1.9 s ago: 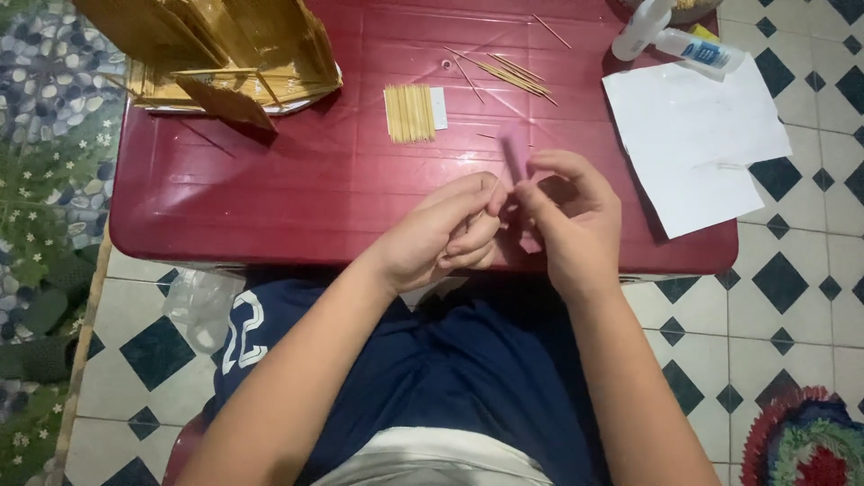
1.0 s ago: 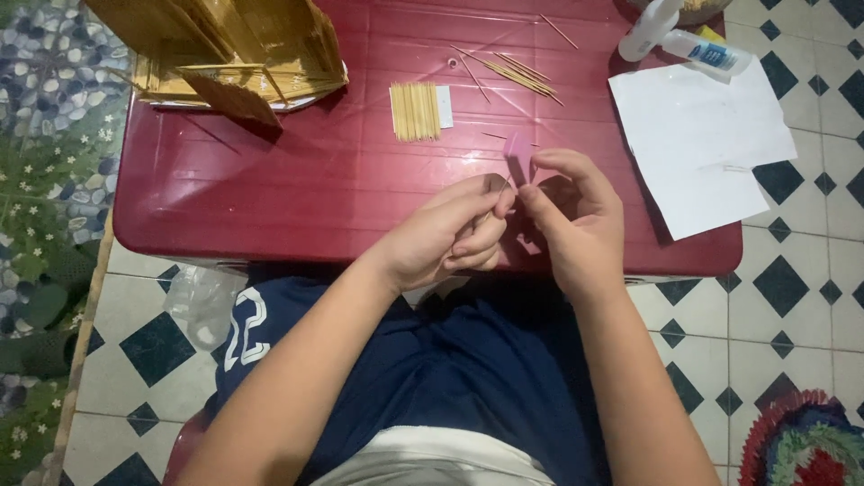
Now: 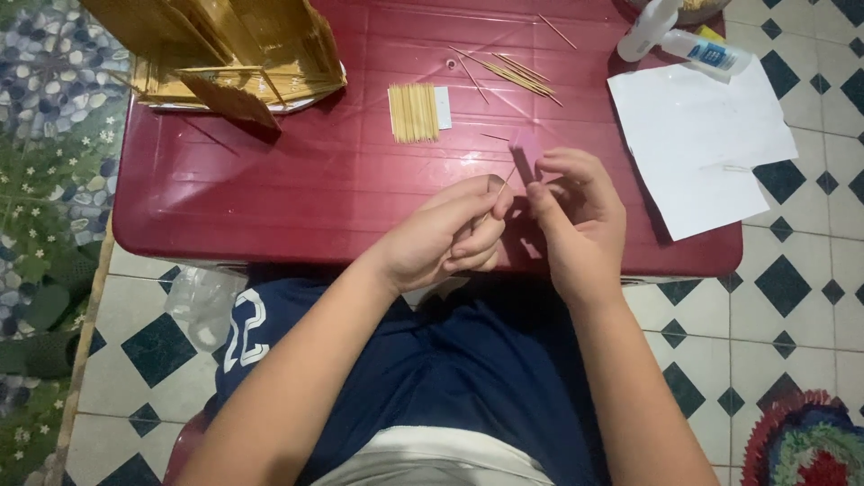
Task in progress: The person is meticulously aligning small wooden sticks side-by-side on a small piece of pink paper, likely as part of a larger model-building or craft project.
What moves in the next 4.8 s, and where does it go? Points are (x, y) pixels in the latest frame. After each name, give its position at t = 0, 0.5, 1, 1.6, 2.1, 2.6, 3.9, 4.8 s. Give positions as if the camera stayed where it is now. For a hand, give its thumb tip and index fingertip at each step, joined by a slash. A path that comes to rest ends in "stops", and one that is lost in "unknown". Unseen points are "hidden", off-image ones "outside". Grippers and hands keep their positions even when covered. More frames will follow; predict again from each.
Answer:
right hand: (532, 183)/(543, 165) (536, 185)/(536, 170) (535, 183)/(533, 169) (537, 189)/(539, 171) (526, 191)/(531, 175) (541, 188)/(567, 153) (539, 184)/(546, 160) (544, 190)/(553, 166)

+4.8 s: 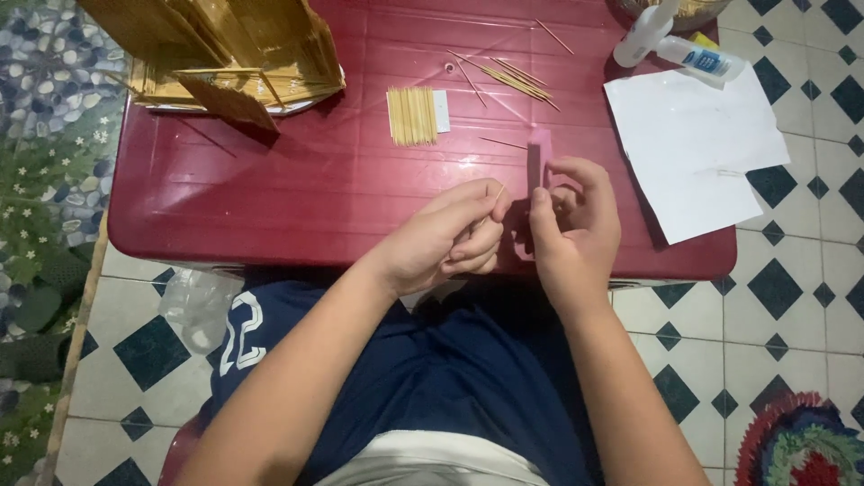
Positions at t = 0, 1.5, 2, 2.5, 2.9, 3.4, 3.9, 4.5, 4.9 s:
pink sanding block: (539, 158) (531, 166) (541, 154) (493, 170) (456, 205) stops
thin wooden toothpick: (502, 192) (507, 189) (504, 190) (479, 177) (459, 167) (433, 153) (433, 168) (433, 124) (433, 130)
left hand: (490, 200)/(502, 212) (495, 199)/(508, 209) (493, 197)/(510, 211) (481, 198)/(502, 212) (416, 138)/(436, 142) (434, 158)/(446, 159) (435, 155)/(466, 151) (410, 149)/(410, 98) (408, 163)/(410, 116)
right hand: (543, 193)/(551, 169) (541, 193)/(549, 173) (547, 188)/(566, 152) (515, 204)/(509, 179) (460, 215)/(481, 164) (426, 202)/(445, 114) (432, 199)/(449, 105) (446, 161)/(437, 89) (442, 168)/(432, 104)

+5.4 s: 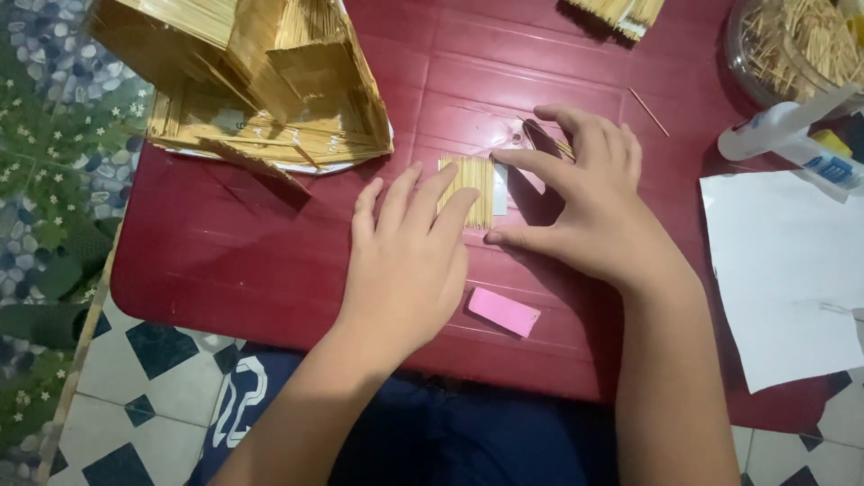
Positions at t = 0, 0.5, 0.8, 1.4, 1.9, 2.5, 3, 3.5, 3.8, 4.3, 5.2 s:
thin wooden toothpick: (546, 152) (546, 152) (546, 152) (546, 152) (546, 152) (546, 152) (546, 152) (546, 152) (546, 152) (553, 169) (510, 203)
left hand: (456, 240)/(467, 184) (455, 241)/(467, 188) (457, 241)/(469, 188) (455, 242)/(469, 190) (453, 243)/(469, 188) (454, 242)/(469, 188) (452, 244)/(467, 186) (455, 244)/(466, 184) (458, 240)/(464, 182) (469, 233)/(464, 181) (499, 213)/(523, 209)
right hand: (492, 246)/(497, 163) (488, 249)/(497, 163) (489, 249)/(497, 163) (489, 244)/(498, 163) (488, 247)/(493, 171) (487, 247)/(497, 184) (488, 249)/(501, 192) (489, 253)/(501, 195) (539, 173)/(553, 164) (561, 164)/(572, 161) (512, 201)/(520, 206)

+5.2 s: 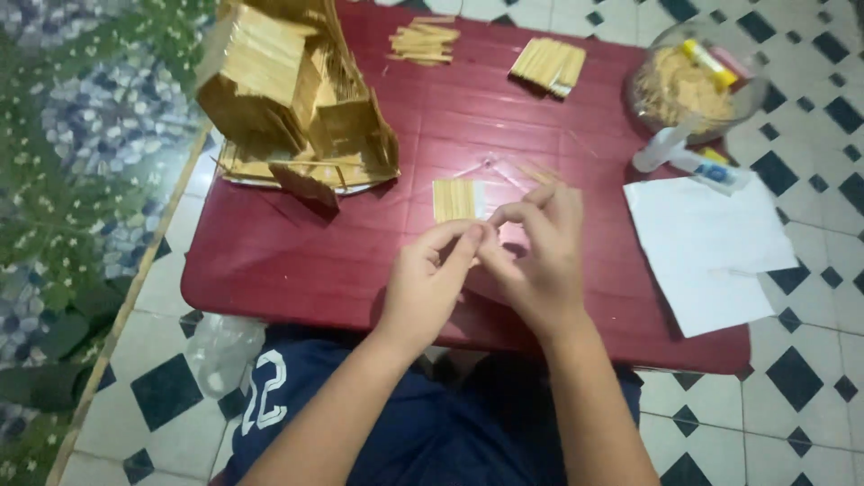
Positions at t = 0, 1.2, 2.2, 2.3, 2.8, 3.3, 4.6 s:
pink sanding block: (512, 235) (510, 249) (547, 253) (507, 265) (547, 254) (500, 250) (505, 252)
thin wooden toothpick: (483, 227) hidden (500, 273) (501, 273) (505, 273) hidden hidden
left hand: (475, 234)/(494, 231) (489, 278)/(499, 281) (490, 286)/(496, 294) (491, 290)/(500, 292) (493, 293)/(497, 298) (492, 292)/(497, 293) (490, 283)/(497, 283)
right hand: (485, 225)/(491, 227) (522, 282)/(527, 238) (548, 291)/(563, 253) (524, 304)/(534, 261) (545, 292)/(564, 251) (510, 297)/(509, 264) (517, 298)/(527, 255)

